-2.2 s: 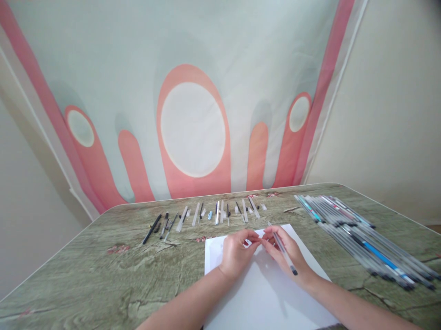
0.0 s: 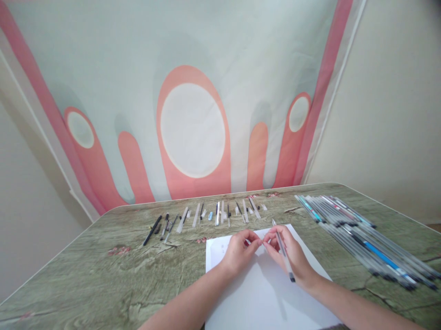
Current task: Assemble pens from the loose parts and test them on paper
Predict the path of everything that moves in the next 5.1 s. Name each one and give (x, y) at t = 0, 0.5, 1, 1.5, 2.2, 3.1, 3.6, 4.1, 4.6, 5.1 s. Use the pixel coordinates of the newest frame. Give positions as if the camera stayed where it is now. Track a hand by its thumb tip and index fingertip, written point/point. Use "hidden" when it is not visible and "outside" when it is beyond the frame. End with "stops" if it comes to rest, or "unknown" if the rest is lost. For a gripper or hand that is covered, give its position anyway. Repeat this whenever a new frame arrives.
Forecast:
clear pen with black end: (284, 252) (281, 251) (286, 246) (284, 247) (284, 247) (284, 246) (285, 249) (283, 247) (276, 204) (269, 203)
left hand: (260, 242)/(261, 245) (259, 237)/(258, 242) (250, 228)/(251, 236) (251, 229)/(253, 237) (251, 229)/(252, 237) (251, 230)/(251, 236) (252, 231)/(252, 237) (251, 230)/(252, 237) (243, 223)/(245, 236) (244, 224)/(246, 235)
right hand: (265, 245)/(271, 235) (265, 245)/(268, 232) (272, 242)/(267, 239) (270, 242)/(267, 239) (270, 243)/(268, 239) (269, 243)/(267, 241) (269, 244)/(266, 242) (270, 242)/(265, 238) (269, 208)/(267, 202) (268, 208)/(263, 201)

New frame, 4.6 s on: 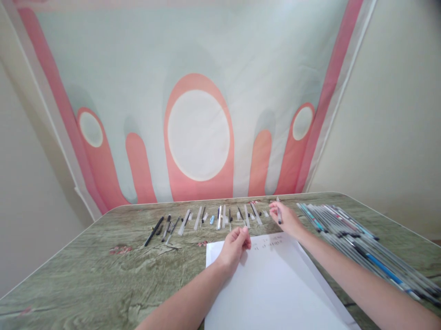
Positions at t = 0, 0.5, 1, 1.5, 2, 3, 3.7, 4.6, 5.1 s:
clear pen with black end: (279, 211) (271, 210) (281, 227) (280, 247) (286, 237) (285, 240) (281, 245) stops
clear pen cap: (266, 214) (267, 213) (269, 225) (262, 237) (254, 235) (267, 247) hidden hidden hidden
left hand: (246, 228)/(248, 241) (247, 229)/(248, 240) (255, 237)/(252, 236) (261, 248)/(261, 245) (256, 240)/(255, 237) (268, 253)/(268, 248) (274, 272)/(275, 258) (275, 274)/(277, 261) (277, 275)/(279, 262)
right hand: (272, 214)/(270, 209) (270, 215)/(266, 207) (269, 230)/(268, 221) (264, 247)/(265, 239) (289, 226)/(274, 235) (282, 228)/(280, 242) (277, 229)/(278, 246) (278, 233)/(280, 248) (277, 234)/(280, 247)

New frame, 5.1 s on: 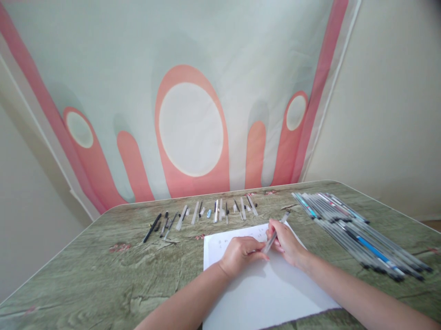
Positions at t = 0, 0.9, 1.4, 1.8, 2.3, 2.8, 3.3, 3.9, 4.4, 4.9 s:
clear pen with black end: (275, 235) (263, 226) (291, 202) (323, 206) (357, 209) (356, 208) hidden hidden hidden hidden
left hand: (269, 261)/(271, 249) (241, 222)/(243, 217) (246, 227)/(246, 218) (249, 230)/(248, 221) (250, 231)/(250, 223) (250, 231)/(251, 224) (251, 233)/(251, 225) stops
right hand: (270, 224)/(273, 236) (276, 230)/(275, 235) (301, 210)/(301, 214) unknown

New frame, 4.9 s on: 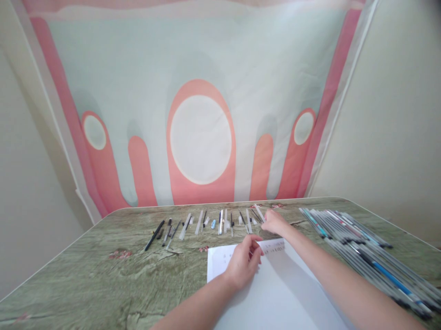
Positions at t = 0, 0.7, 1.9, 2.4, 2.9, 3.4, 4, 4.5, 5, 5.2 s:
translucent pen barrel: (260, 214) (259, 232) (287, 222) (282, 227) (271, 237) (246, 226) (239, 230) (244, 233) stops
thin black ink refill: (258, 215) (250, 240) (258, 245) (260, 246) (266, 242) (246, 230) (241, 236) (246, 236) (245, 232) (244, 232)
left hand: (260, 251)/(261, 243) (248, 232)/(252, 237) (259, 247)/(264, 241) (263, 248)/(267, 246) (258, 244)/(260, 237) (246, 232)/(251, 240) (240, 229)/(246, 237) (245, 233)/(250, 238) (248, 233)/(254, 236) (249, 233)/(255, 233)
right hand: (268, 227)/(266, 222) (264, 256)/(265, 245) (280, 225)/(274, 228) (271, 234)/(267, 239) (258, 248)/(257, 257) (254, 263)/(250, 257) (253, 267)/(250, 259) (257, 255)/(258, 254) (262, 250)/(260, 248) (263, 248)/(261, 250)

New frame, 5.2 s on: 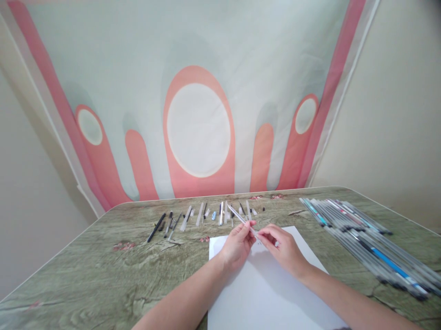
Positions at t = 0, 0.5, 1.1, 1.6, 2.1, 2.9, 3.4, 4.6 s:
small black end plug: (264, 209) (264, 209) (264, 209) (263, 209) (257, 224) (259, 227) stops
left hand: (248, 223)/(254, 223) (253, 230)/(253, 226) (251, 228)/(250, 226) (249, 227)/(247, 225) (246, 226)/(244, 222) (252, 229)/(249, 224) (253, 229)/(252, 225) (253, 229)/(252, 227)
right hand: (262, 237)/(260, 239) (265, 232)/(263, 234) (269, 217)/(266, 218) (265, 210)/(260, 209) (261, 226)/(256, 223) (264, 231)/(260, 227) stops

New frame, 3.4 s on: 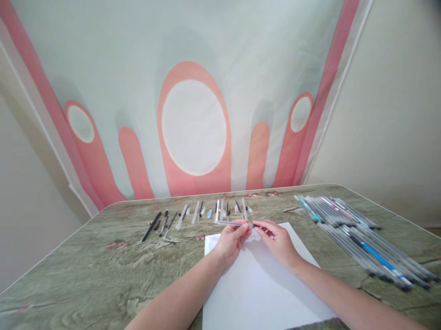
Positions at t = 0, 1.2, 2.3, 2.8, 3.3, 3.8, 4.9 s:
right hand: (259, 230)/(253, 225) (259, 228)/(255, 226) (259, 232)/(258, 233) (260, 230)/(260, 237) (259, 230)/(259, 236) (259, 231)/(257, 235) (258, 231)/(259, 239)

